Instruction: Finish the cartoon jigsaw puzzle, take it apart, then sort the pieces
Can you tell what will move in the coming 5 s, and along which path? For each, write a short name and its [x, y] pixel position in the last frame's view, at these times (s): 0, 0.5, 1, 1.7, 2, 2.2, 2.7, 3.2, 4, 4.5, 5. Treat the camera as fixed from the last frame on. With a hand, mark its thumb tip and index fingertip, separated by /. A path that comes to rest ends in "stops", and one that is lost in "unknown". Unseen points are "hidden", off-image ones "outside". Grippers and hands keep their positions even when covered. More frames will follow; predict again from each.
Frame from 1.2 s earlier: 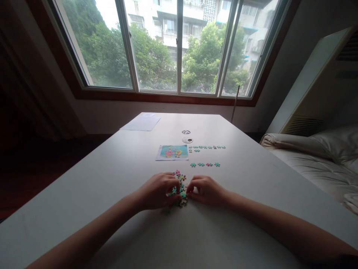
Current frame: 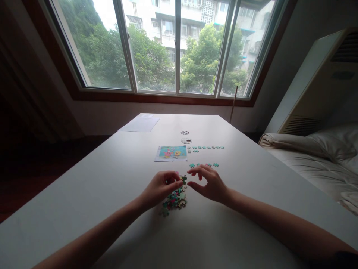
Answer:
green jigsaw piece: [196, 152] [197, 150] [199, 153] [188, 180] [188, 178] [188, 178] [202, 161] [211, 158] [227, 165] stops
left hand: [184, 182]/[181, 187] [173, 188]/[171, 192] [176, 183]/[173, 187] [183, 183]/[183, 183] [182, 181]/[183, 182] [183, 181]/[183, 182] [179, 185]/[180, 184] [179, 185]/[179, 189] [180, 184]/[179, 188] [179, 184]/[179, 189] [183, 202]/[188, 196]
right hand: [190, 183]/[189, 174] [200, 150]/[199, 149] [202, 151]/[202, 153] [194, 178]/[193, 178] [196, 179]/[193, 174] [194, 181]/[193, 177] [209, 163]/[207, 162] [216, 159]/[215, 158] [230, 166]/[229, 166] [229, 165]/[228, 164] [201, 189]/[198, 190]

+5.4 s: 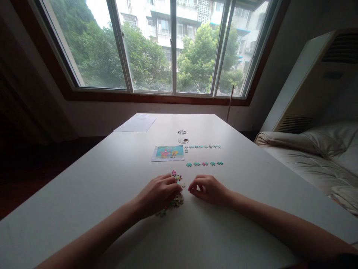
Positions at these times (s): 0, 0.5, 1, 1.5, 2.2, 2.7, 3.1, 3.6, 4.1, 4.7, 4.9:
yellow-green edge jigsaw piece: hidden [186, 185] [188, 180] [197, 165] [198, 163] [198, 161] [196, 148] [190, 151] stops
left hand: [179, 190]/[181, 194] [182, 186]/[185, 186] [182, 183]/[183, 178] [175, 183]/[177, 186] [175, 183]/[177, 185] [175, 183]/[176, 186] [173, 180]/[175, 182] [172, 180]/[174, 182] [172, 180]/[173, 182] [168, 181]/[171, 183] [166, 191]/[163, 194]
right hand: [193, 192]/[190, 192] [190, 189]/[190, 188] [194, 182]/[192, 181] [203, 167]/[201, 166] [204, 165]/[203, 164] [204, 162]/[203, 162] [199, 149]/[199, 149] [192, 151]/[193, 151] [193, 151]/[193, 151] [190, 154]/[189, 154] [183, 177]/[181, 177]

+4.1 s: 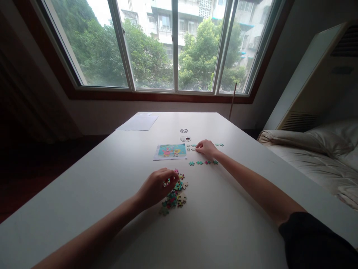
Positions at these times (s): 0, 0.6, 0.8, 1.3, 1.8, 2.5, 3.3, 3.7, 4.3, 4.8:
green patterned jigsaw piece: hidden hidden hidden hidden [184, 184] [184, 180] [187, 175] [197, 161] [218, 159] [233, 163]
left hand: [176, 180]/[178, 182] [173, 181]/[175, 183] [171, 192]/[167, 195] [162, 216]/[157, 205] [181, 192]/[181, 193] [182, 183]/[180, 187] [181, 181]/[179, 184] [179, 181]/[177, 183] [174, 180]/[172, 184] [173, 183]/[174, 186]
right hand: [197, 150]/[197, 150] [194, 152]/[193, 153] [188, 177]/[186, 176] [186, 205]/[185, 198] [187, 183]/[186, 184] [187, 180]/[187, 180] [194, 174]/[193, 174] [204, 162]/[202, 161] [222, 159]/[222, 158] [236, 163]/[236, 163]

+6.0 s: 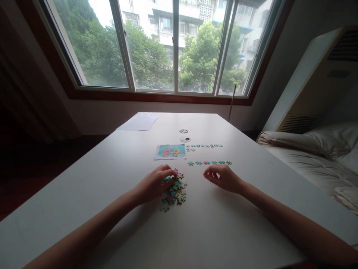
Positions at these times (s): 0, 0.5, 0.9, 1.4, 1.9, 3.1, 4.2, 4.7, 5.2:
olive multicolored edge jigsaw piece: hidden [187, 179] [192, 184] [191, 181] [192, 181] [204, 152] [201, 150] stops
left hand: [175, 180]/[178, 179] [188, 180]/[185, 180] [194, 184]/[190, 185] [192, 184]/[189, 186] [192, 183]/[189, 188] [177, 175]/[173, 180] [169, 171]/[177, 168] [172, 173]/[175, 174] [171, 174]/[174, 173]
right hand: [207, 177]/[205, 177] [197, 187]/[196, 187] [194, 189]/[193, 190] [197, 183]/[196, 183] [199, 181]/[197, 181] [208, 151]/[207, 152] [204, 154]/[203, 156] [201, 180]/[199, 182] [198, 185]/[194, 187]

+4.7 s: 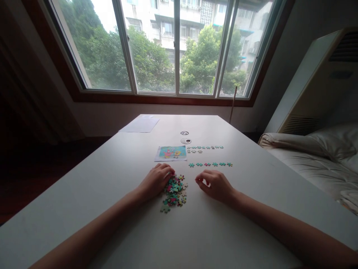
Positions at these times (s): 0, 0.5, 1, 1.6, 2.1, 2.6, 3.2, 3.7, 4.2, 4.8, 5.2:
pink jigsaw piece: [174, 174] [173, 176] [173, 176] [187, 185] [188, 187] [199, 167] [200, 166] [234, 159] [238, 165] stops
teal and pink jigsaw piece: hidden hidden hidden hidden hidden hidden hidden hidden hidden [168, 175] [176, 174]
left hand: [172, 174]/[175, 175] [171, 175]/[175, 174] [172, 175]/[173, 175] [185, 186]/[186, 186] [185, 187]/[187, 188] [175, 176]/[175, 177] [167, 173]/[171, 174] [166, 174]/[168, 175] [167, 174]/[170, 174] [165, 175]/[166, 175] [176, 175]/[174, 176]
right hand: [200, 181]/[198, 183] [197, 186]/[193, 187] [197, 186]/[194, 187] [194, 185]/[192, 182] [194, 187]/[192, 187] [206, 170]/[204, 169] [207, 168]/[206, 168] [238, 159]/[239, 160] [240, 166]/[241, 167] [229, 160]/[228, 161] [207, 176]/[204, 176]

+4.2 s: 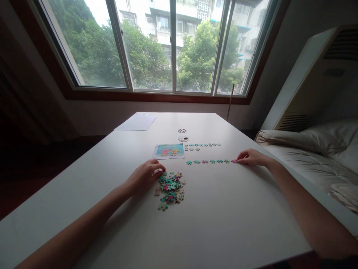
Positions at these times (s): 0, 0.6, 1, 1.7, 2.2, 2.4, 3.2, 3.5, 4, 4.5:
teal and pink jigsaw piece: hidden [163, 173] [171, 171] [187, 181] [203, 157] [204, 156] [233, 154] [242, 160] [241, 162] hidden
left hand: [163, 171]/[166, 172] [161, 172]/[161, 172] [172, 172]/[170, 173] [185, 183]/[183, 183] [161, 171]/[161, 172] [161, 176]/[162, 176] [163, 181]/[164, 179] [163, 181]/[164, 179] [162, 182]/[164, 179] [163, 177]/[163, 176]
right hand: [237, 162]/[237, 163] [225, 157]/[224, 157] [203, 172]/[200, 173] [193, 182]/[191, 181] [210, 160]/[209, 160] [212, 159]/[210, 159] [235, 154]/[237, 155] [245, 160]/[245, 161] [244, 160]/[244, 160] [221, 158]/[220, 159]

